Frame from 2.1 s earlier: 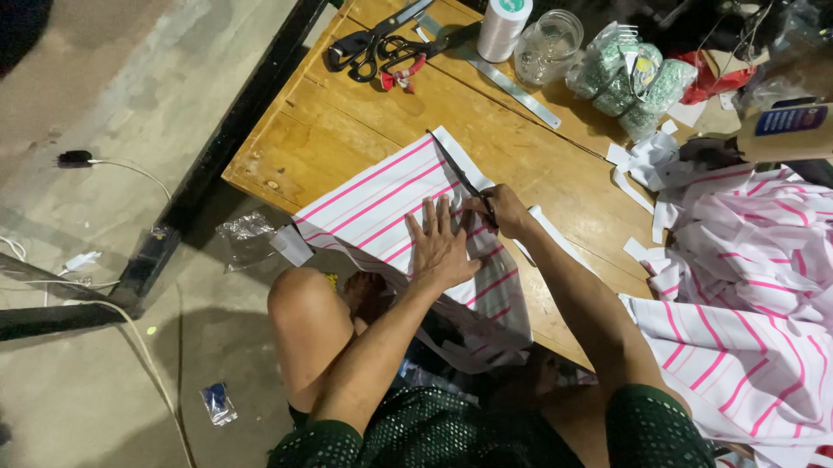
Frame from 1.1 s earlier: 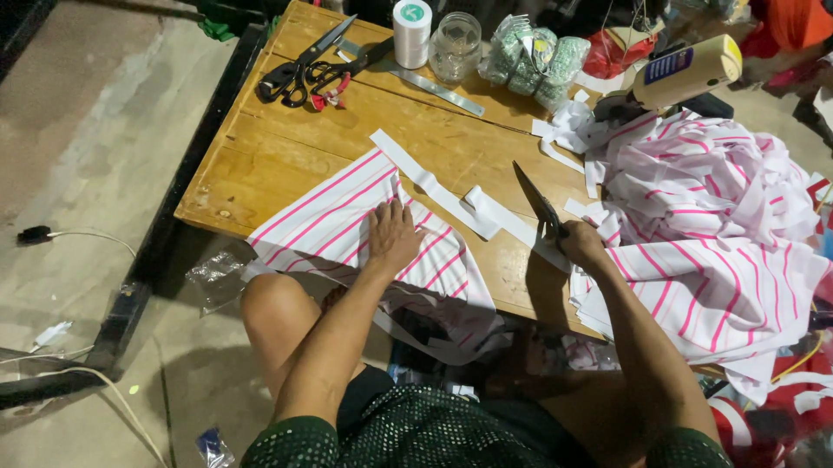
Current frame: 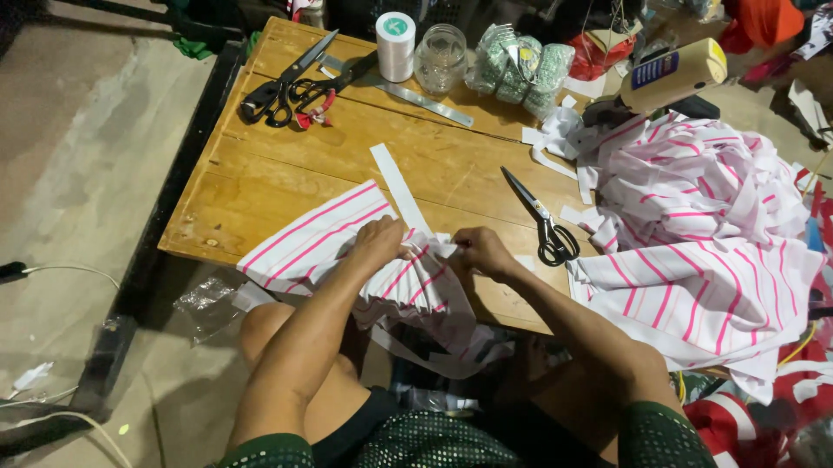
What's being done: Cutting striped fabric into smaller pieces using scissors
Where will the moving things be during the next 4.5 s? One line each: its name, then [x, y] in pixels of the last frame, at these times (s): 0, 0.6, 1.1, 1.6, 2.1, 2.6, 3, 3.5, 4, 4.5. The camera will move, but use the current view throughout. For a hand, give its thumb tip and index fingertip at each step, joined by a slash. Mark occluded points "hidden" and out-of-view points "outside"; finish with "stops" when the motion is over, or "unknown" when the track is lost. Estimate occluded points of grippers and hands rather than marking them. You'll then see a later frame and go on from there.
pink-striped white fabric panel: [351, 254] [356, 257] [377, 256] [390, 255] [390, 259] [386, 255] [387, 253] [390, 237] [392, 226] [390, 228]
plain white fabric strip: [427, 234] [496, 244] [537, 169] [537, 169] [537, 169] [564, 136] stops
left hand: [408, 255]/[398, 233] [409, 252]/[403, 244] [402, 218]/[401, 219] [385, 183]/[388, 175] [421, 254]/[421, 206] [417, 248]/[426, 210] [394, 206]/[386, 174] [416, 235]/[417, 189] [379, 225]/[348, 177] [384, 217]/[364, 190]
right hand: [460, 258]/[454, 252] [530, 227]/[523, 220] [438, 339]/[415, 305] [474, 255]/[470, 241] [482, 249]/[479, 237] [568, 157]/[573, 134] [491, 249]/[488, 217] [462, 275]/[467, 235] [484, 290]/[485, 249] [490, 299]/[484, 260]

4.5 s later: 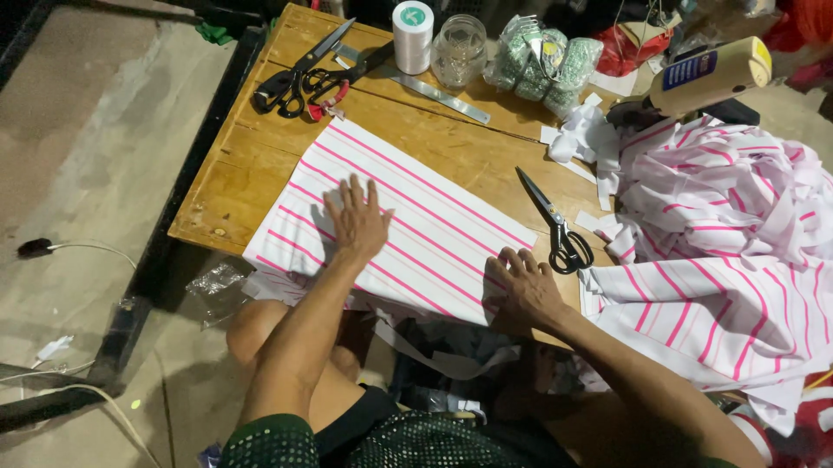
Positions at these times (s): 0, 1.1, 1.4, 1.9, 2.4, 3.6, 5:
black-handled tailor scissors: [556, 224] [558, 222] [558, 231] [587, 293] [579, 285] [551, 270] [535, 264]
pink-striped white fabric panel: [394, 224] [377, 225] stops
left hand: [389, 212]/[370, 183] [443, 255]/[415, 215] [437, 256]/[408, 216] [436, 256]/[402, 216] stops
right hand: [494, 302]/[490, 261] [561, 257]/[573, 239] [567, 258]/[565, 251] [604, 319]/[613, 323] [602, 312]/[608, 316] [572, 296]/[586, 298] [553, 296]/[567, 296]

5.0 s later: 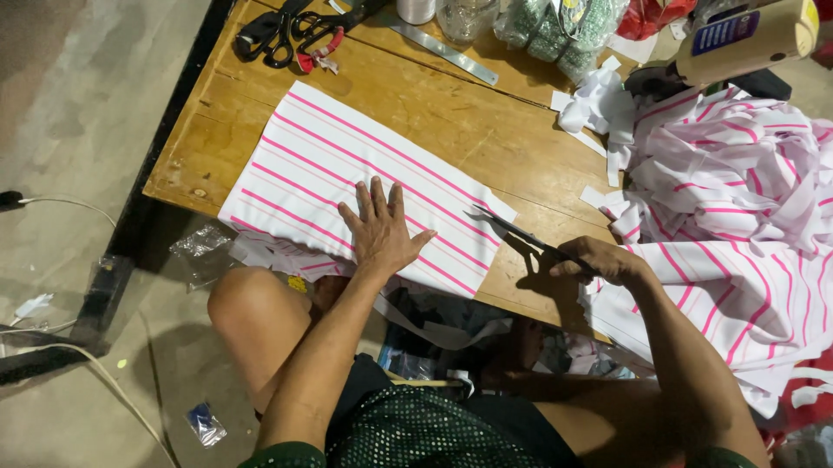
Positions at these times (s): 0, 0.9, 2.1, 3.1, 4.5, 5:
black-handled tailor scissors: [536, 242] [533, 240] [525, 237] [511, 228] [486, 209] [469, 199]
right hand: [550, 274]/[564, 274] [552, 267]/[565, 273] [537, 267]/[554, 267] [522, 254]/[541, 261] [503, 234]/[515, 240] [487, 223]/[502, 228]

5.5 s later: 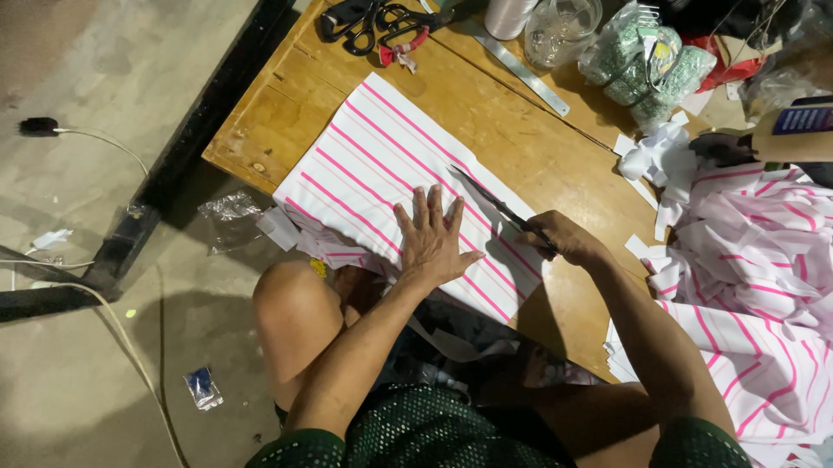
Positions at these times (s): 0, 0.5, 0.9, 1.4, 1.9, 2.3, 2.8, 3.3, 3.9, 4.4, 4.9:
black-handled tailor scissors: [505, 212] [497, 202] [492, 199] [494, 207] [495, 206] [489, 199] [485, 194] [476, 186] [468, 180] [459, 169] [448, 160]
left hand: [483, 255]/[459, 198] [483, 255]/[460, 199] [484, 254]/[460, 199] [486, 258]/[462, 203] [418, 185]/[377, 141] stops
right hand: [515, 238]/[533, 248] [508, 231]/[526, 240] [502, 226]/[519, 236] [501, 234]/[517, 242] [509, 236]/[520, 244] [493, 226]/[513, 233] [496, 219]/[512, 230] [478, 212]/[501, 222] [475, 201]/[491, 214] [462, 192]/[480, 202] [453, 185]/[474, 196]

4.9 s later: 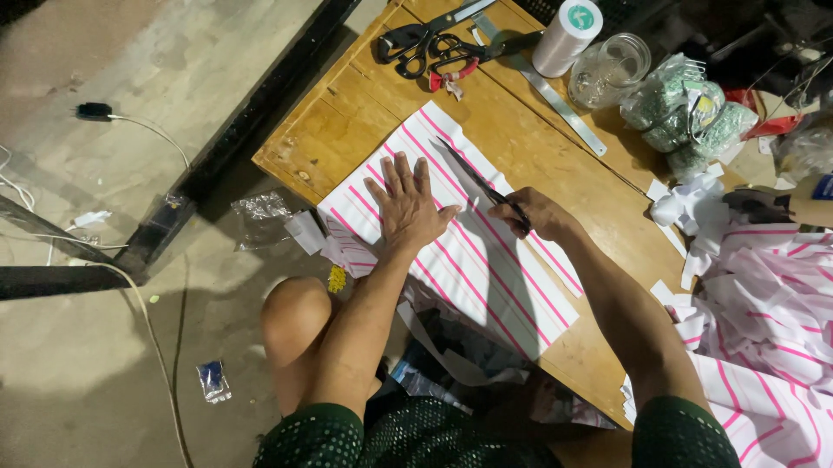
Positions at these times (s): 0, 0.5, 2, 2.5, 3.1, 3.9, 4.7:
black-handled tailor scissors: [485, 187] [481, 182] [463, 156] [458, 148] [523, 261] [515, 269] [521, 276]
pink-striped fabric strip: hidden hidden [509, 195] [509, 195] [509, 195] [509, 195] [500, 177]
left hand: [454, 208]/[420, 160] [454, 210]/[420, 160] [454, 209]/[418, 158] [453, 210]/[420, 158] [450, 206]/[422, 159] [449, 255]/[436, 217] [450, 258]/[439, 215]
right hand: [488, 212]/[507, 224] [483, 206]/[501, 218] [464, 183]/[484, 193] [460, 173]/[476, 186] [541, 300]/[552, 298] [530, 317]/[540, 300] [546, 265]/[548, 241]

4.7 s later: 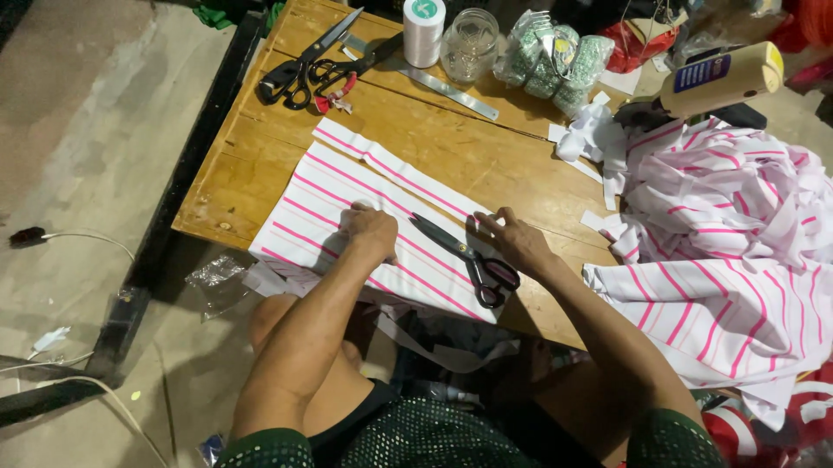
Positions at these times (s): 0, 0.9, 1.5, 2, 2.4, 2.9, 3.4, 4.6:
black-handled tailor scissors: [469, 257] [469, 257] [469, 257] [469, 257] [464, 251] [464, 247] [470, 243] [580, 316]
pink-striped fabric strip: [406, 174] [490, 200] [539, 237] [629, 142] stops
left hand: [397, 262]/[375, 227] [395, 259]/[374, 222] [393, 259]/[371, 220] [399, 259]/[370, 214] [398, 259]/[375, 207] [437, 266]/[398, 229] [439, 263]/[396, 224] [436, 257]/[390, 218]
right hand: [484, 238]/[478, 217] [542, 238]/[514, 209] [563, 230]/[557, 223] [525, 245]/[523, 239] [488, 293]/[488, 277] [489, 286]/[495, 263] [504, 272]/[496, 269] [602, 350]/[616, 347]

